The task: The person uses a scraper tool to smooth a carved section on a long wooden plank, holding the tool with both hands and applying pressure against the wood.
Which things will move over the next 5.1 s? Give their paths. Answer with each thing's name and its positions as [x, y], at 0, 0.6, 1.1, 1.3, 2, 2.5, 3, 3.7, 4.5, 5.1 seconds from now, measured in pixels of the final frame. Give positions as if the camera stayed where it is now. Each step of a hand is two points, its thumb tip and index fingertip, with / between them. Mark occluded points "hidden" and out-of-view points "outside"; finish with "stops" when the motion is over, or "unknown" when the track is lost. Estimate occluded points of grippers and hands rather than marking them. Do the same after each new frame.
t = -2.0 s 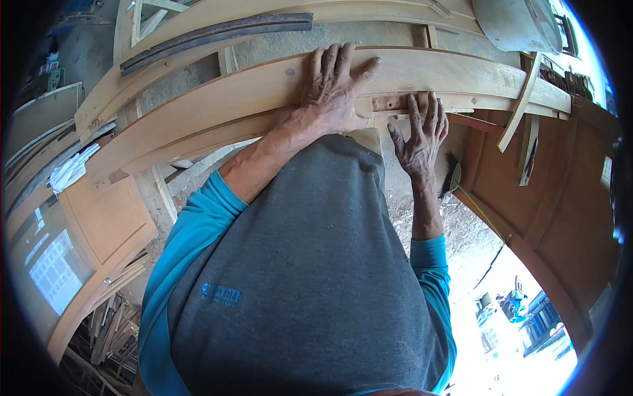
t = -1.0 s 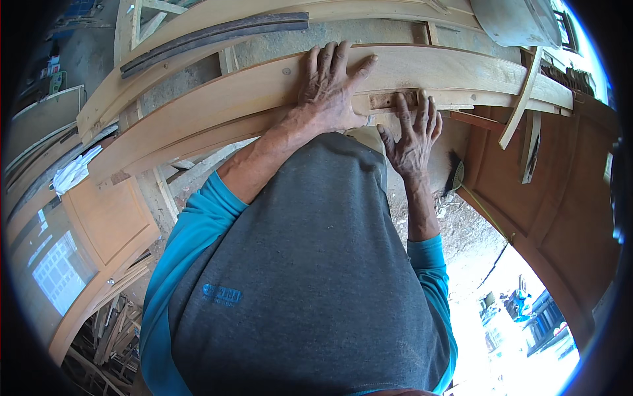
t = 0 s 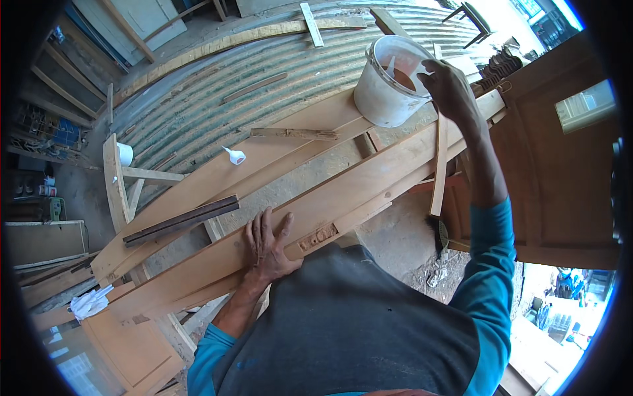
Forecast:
left hand: [297, 256]/[291, 211] [300, 257]/[294, 213] [301, 256]/[294, 212] [301, 256]/[294, 212] [308, 250]/[295, 208] [307, 250]/[297, 207] [308, 251]/[298, 206] [308, 250]/[298, 206] [309, 250]/[298, 207] [302, 257]/[294, 212]
right hand: [421, 75]/[424, 63] [403, 77]/[400, 73] [421, 60]/[420, 60] [425, 44]/[424, 45] [320, 238]/[319, 235] [316, 242]/[314, 238] [323, 235]/[318, 231] [341, 224]/[338, 221] [333, 231]/[328, 222] [435, 62]/[433, 54]

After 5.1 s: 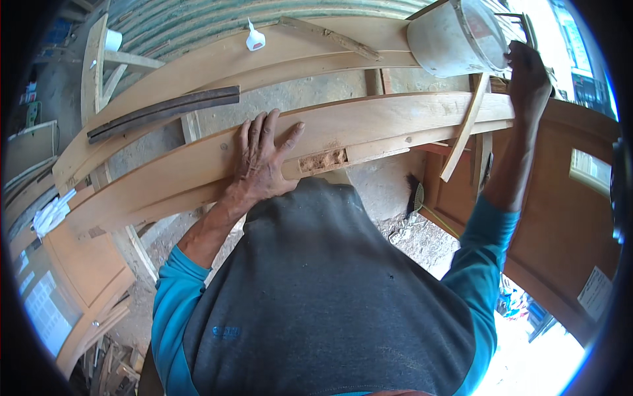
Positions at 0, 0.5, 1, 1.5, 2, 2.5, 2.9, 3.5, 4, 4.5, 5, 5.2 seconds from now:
left hand: [294, 178]/[303, 124] [297, 177]/[306, 124] [296, 176]/[306, 125] [303, 175]/[309, 122] [305, 172]/[310, 118] [304, 170]/[308, 116] [300, 171]/[306, 119] [306, 173]/[306, 119] stops
right hand: [513, 47]/[511, 40] [464, 36]/[464, 38] [497, 32]/[492, 31] [370, 147]/[366, 140] [319, 163]/[317, 157] [320, 162]/[317, 156] [336, 163]/[330, 157] [337, 160]/[335, 154] [345, 156]/[343, 149] [355, 155]/[353, 148] stops

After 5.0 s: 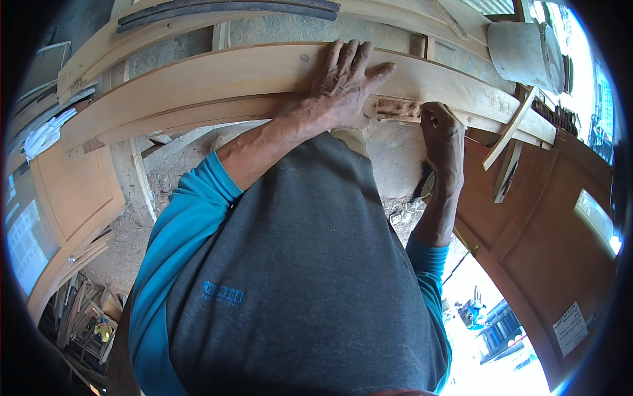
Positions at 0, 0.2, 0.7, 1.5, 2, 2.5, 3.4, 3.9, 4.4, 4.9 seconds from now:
metal scraper with dark handle: [506, 180] [506, 180] [506, 180] [506, 180] [506, 180] [514, 173] [500, 160] [414, 117] [413, 117] [384, 114]
left hand: [365, 118]/[393, 67] [365, 119]/[393, 67] [363, 118]/[393, 66] [362, 119]/[391, 66] [359, 113]/[386, 63] [348, 112]/[390, 62] [343, 114]/[382, 62] [352, 110]/[387, 62] stops
right hand: [425, 114]/[424, 107] [425, 113]/[426, 108] [421, 116]/[419, 109] [405, 115]/[405, 108] [391, 113]/[393, 100] [514, 179]/[520, 183] [472, 176]/[481, 168] [397, 144]/[417, 129] [399, 144]/[412, 128] [371, 149]/[386, 127]

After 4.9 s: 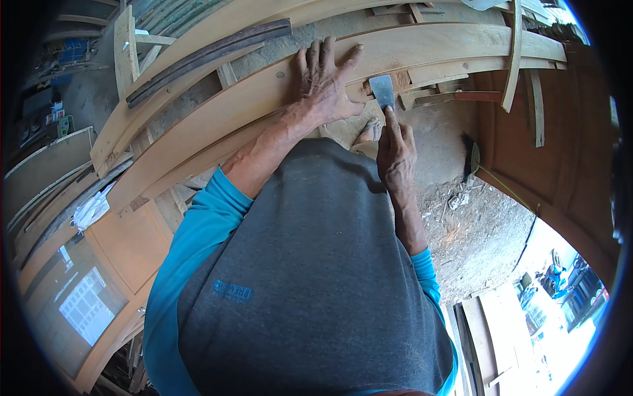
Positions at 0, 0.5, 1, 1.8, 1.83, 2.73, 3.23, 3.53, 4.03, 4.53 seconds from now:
metal scraper with dark handle: [384, 96] [378, 96] [377, 96] [370, 96] [375, 95] [381, 95] [371, 96] [386, 92] [396, 90] [411, 86]
right hand: [384, 134]/[388, 107] [379, 133]/[383, 108] [381, 134]/[382, 109] [379, 136]/[375, 111] [380, 135]/[376, 110] [382, 131]/[384, 108] [381, 133]/[378, 111] [391, 130]/[389, 107] [398, 127]/[398, 103] [408, 121]/[412, 99]

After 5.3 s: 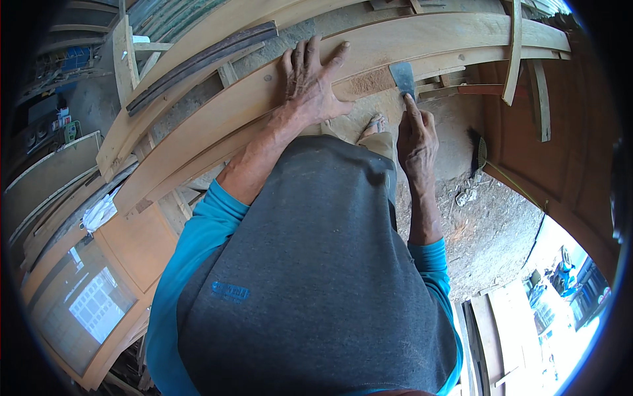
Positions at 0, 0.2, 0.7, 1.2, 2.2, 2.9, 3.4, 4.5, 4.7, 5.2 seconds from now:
metal scraper with dark handle: [405, 82] [400, 84] [384, 87] [405, 82] [416, 86] [413, 86] [396, 84] [381, 89] [381, 88] [372, 88]
right hand: [406, 117]/[408, 95] [398, 120]/[402, 96] [384, 124]/[387, 100] [402, 118]/[406, 95] [419, 119]/[419, 97] [411, 122]/[417, 98] [392, 120]/[401, 95] [379, 125]/[384, 101] [378, 126]/[383, 101] [373, 128]/[376, 102]

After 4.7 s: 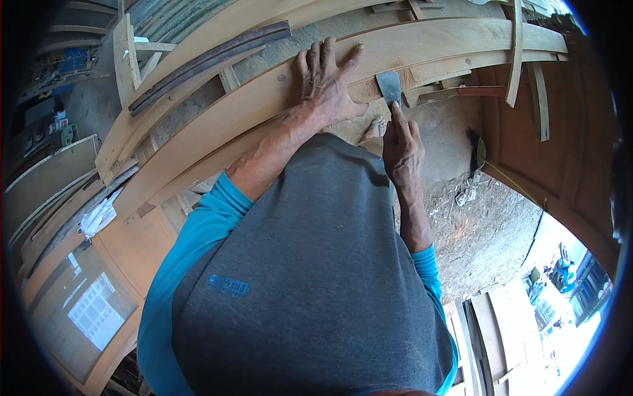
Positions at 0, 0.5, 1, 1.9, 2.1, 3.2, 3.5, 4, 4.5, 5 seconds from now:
metal scraper with dark handle: [391, 90] [382, 90] [382, 86] [396, 89] [401, 86] [405, 88] [408, 87] [385, 93] [375, 94] [387, 94]
left hand: [358, 104]/[359, 47] [358, 103]/[359, 46] [342, 98]/[348, 43] [352, 102]/[356, 45] [353, 104]/[356, 45] [358, 103]/[357, 46] stops
right hand: [387, 127]/[393, 103] [383, 129]/[386, 104] [372, 123]/[388, 99] [383, 124]/[402, 103] [390, 121]/[403, 98] [392, 123]/[406, 101] [396, 119]/[409, 98] [382, 129]/[389, 105] [376, 133]/[381, 108] [378, 132]/[384, 108]

